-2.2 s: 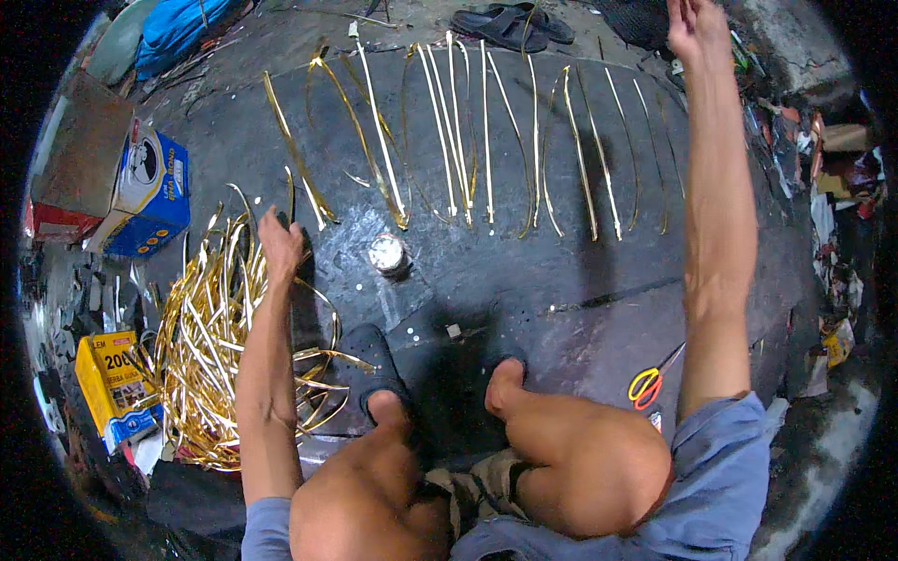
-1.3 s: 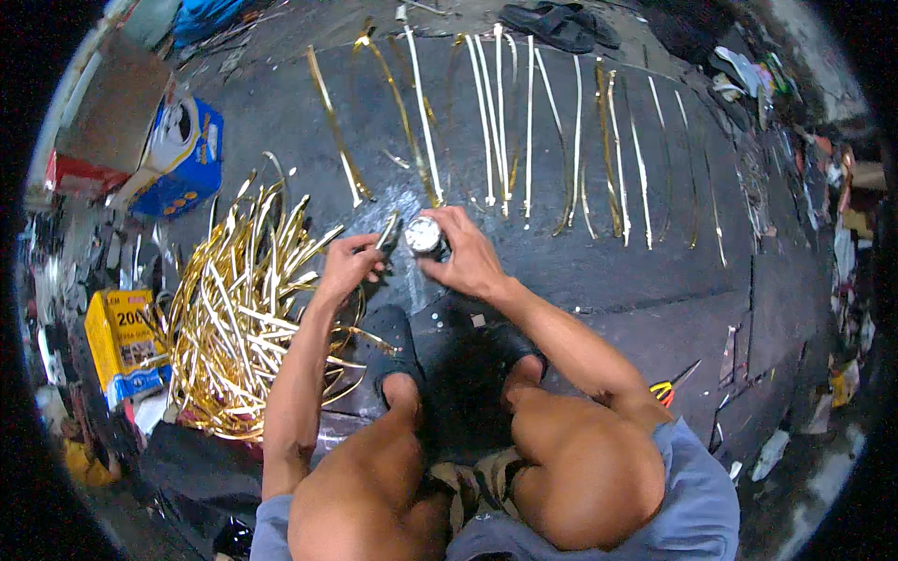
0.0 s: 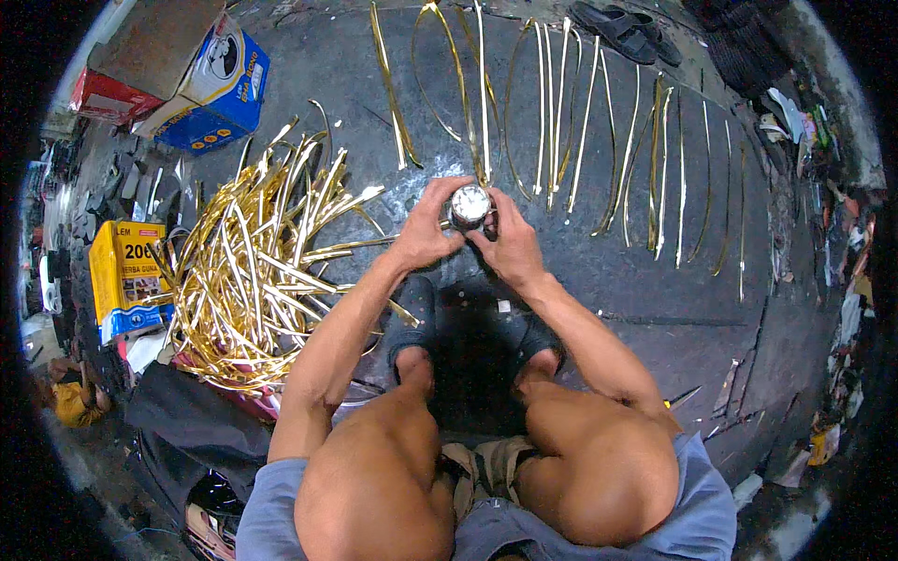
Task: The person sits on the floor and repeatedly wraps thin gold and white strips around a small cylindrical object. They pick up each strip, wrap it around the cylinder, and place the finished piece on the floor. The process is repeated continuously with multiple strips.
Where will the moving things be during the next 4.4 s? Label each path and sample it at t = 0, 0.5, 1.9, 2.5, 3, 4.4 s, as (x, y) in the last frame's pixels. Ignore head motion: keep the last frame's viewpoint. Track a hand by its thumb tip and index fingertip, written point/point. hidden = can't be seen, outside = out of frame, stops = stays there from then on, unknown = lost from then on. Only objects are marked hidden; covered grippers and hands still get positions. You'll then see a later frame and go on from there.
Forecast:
thin gold strip: (368, 243) (494, 208) (542, 89) (527, 91) stops
thin gold strip: hidden hidden (308, 150) (435, 207) (413, 282) (494, 205)
left hand: (465, 219)/(467, 184) (461, 225)/(463, 187) (317, 170)/(303, 171) (411, 210)/(411, 210) (432, 243)/(446, 226) (474, 219)/(468, 191)
right hand: (474, 231)/(489, 191) (498, 205)/(503, 199) (579, 152)/(587, 150) (462, 222)/(486, 187) (469, 213)/(503, 188) (487, 200)/(495, 193)

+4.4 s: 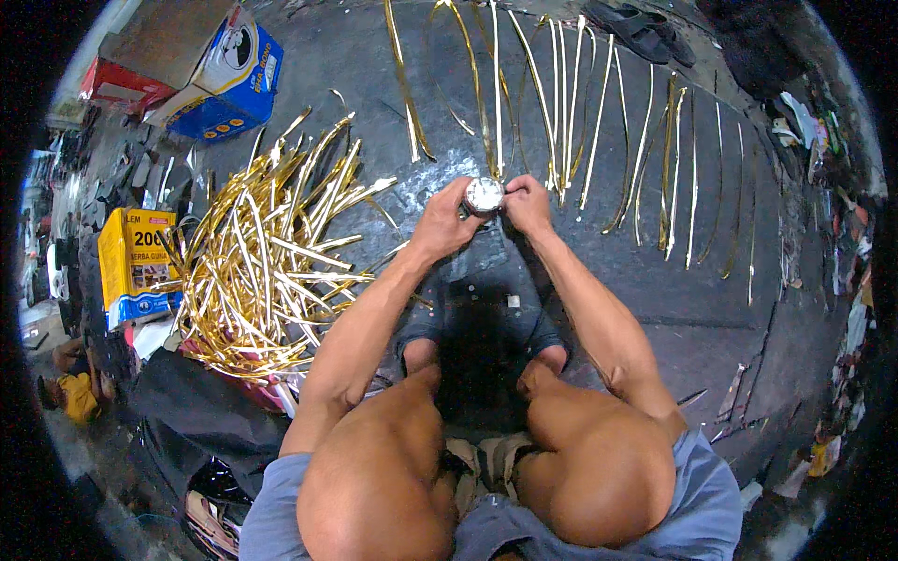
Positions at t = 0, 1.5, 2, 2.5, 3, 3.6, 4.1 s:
small cylindrical bottle with white end: (483, 198) (483, 203) (483, 203) (545, 204) (514, 195) (580, 188) (489, 203)
thin gold strip: (504, 201) (714, 194) (707, 184) stops
thin gold strip: hidden (301, 166) (444, 241) (447, 212) (444, 259) (481, 221) (460, 217)
left hand: (484, 215)/(479, 187) (281, 201)/(286, 172) (431, 258)/(433, 240) (431, 231)/(432, 218) (456, 247)/(462, 218) (444, 231)/(452, 223) (443, 218)/(448, 200)
right hand: (498, 197)/(506, 190) (707, 253)/(703, 252) (492, 241)/(506, 186) (527, 211)/(544, 198) (497, 208)/(523, 182) (555, 190)/(578, 181) (479, 220)/(498, 186)

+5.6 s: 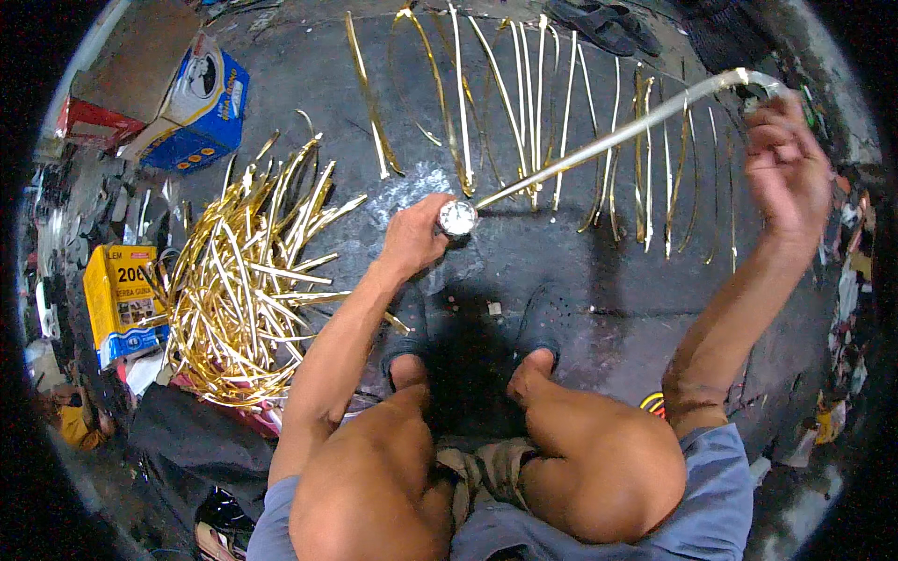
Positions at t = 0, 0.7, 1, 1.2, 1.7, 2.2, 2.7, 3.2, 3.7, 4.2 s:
small cylindrical bottle with white end: (456, 219) (443, 222) (443, 222) (443, 222) (437, 217) (523, 191) (542, 198) (459, 210) stops
thin gold strip: (617, 137) (775, 159) (696, 194) stops
thin gold strip: hidden (357, 203) (330, 180) (309, 168) (157, 305) (438, 239) (446, 228) (431, 231) (480, 201) (604, 162)
left hand: (443, 231)/(453, 199) (326, 220)/(330, 205) (322, 212)/(319, 201) (285, 203)/(279, 196) (90, 293)/(93, 290) (439, 246)/(438, 216) (431, 240)/(438, 234) (443, 229)/(445, 196) (456, 227)/(452, 195) (454, 225)/(454, 193)
right hand: (788, 104)/(775, 88) (780, 205)/(776, 199) (699, 262)/(695, 263) (695, 261)/(692, 262) (440, 244)/(456, 195) (505, 199)/(536, 180) (522, 208)/(558, 184) (456, 232)/(472, 188) (474, 207)/(483, 197) (728, 129)/(719, 128)

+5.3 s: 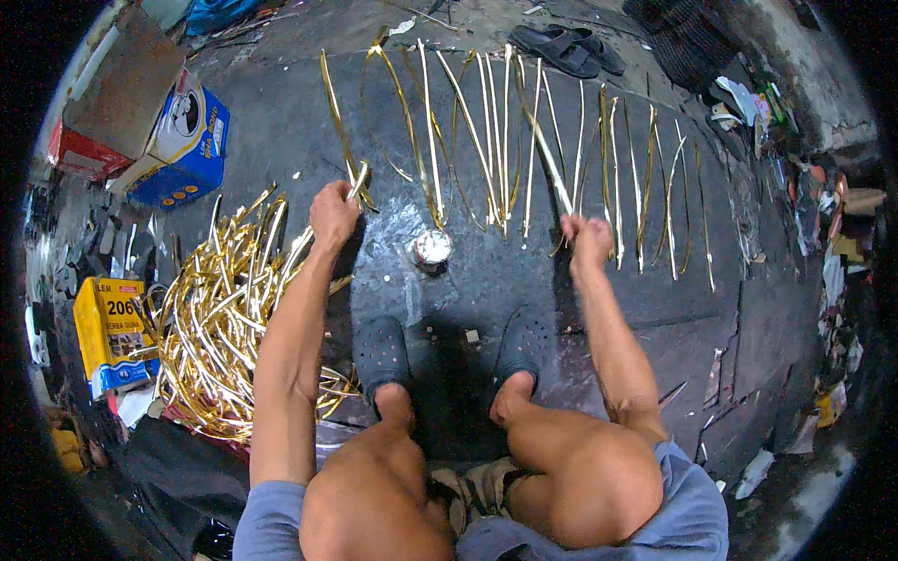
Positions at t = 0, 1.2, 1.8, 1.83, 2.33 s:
small cylindrical bottle with white end: (431, 251) (434, 209) (447, 236) (441, 239) (424, 244)
thin gold strip: (549, 161) (492, 161) stops
thin gold strip: (356, 185) (375, 275) (413, 268) (414, 268) (450, 243)
left hand: (350, 195)/(349, 192) (388, 263)/(399, 234) (403, 265)/(403, 264) (403, 264)/(403, 264) (433, 264)/(422, 227)
right hand: (578, 213)/(588, 217) (420, 224)/(451, 191) (435, 253)/(459, 221) (429, 257)/(453, 222) (451, 249)/(460, 229)

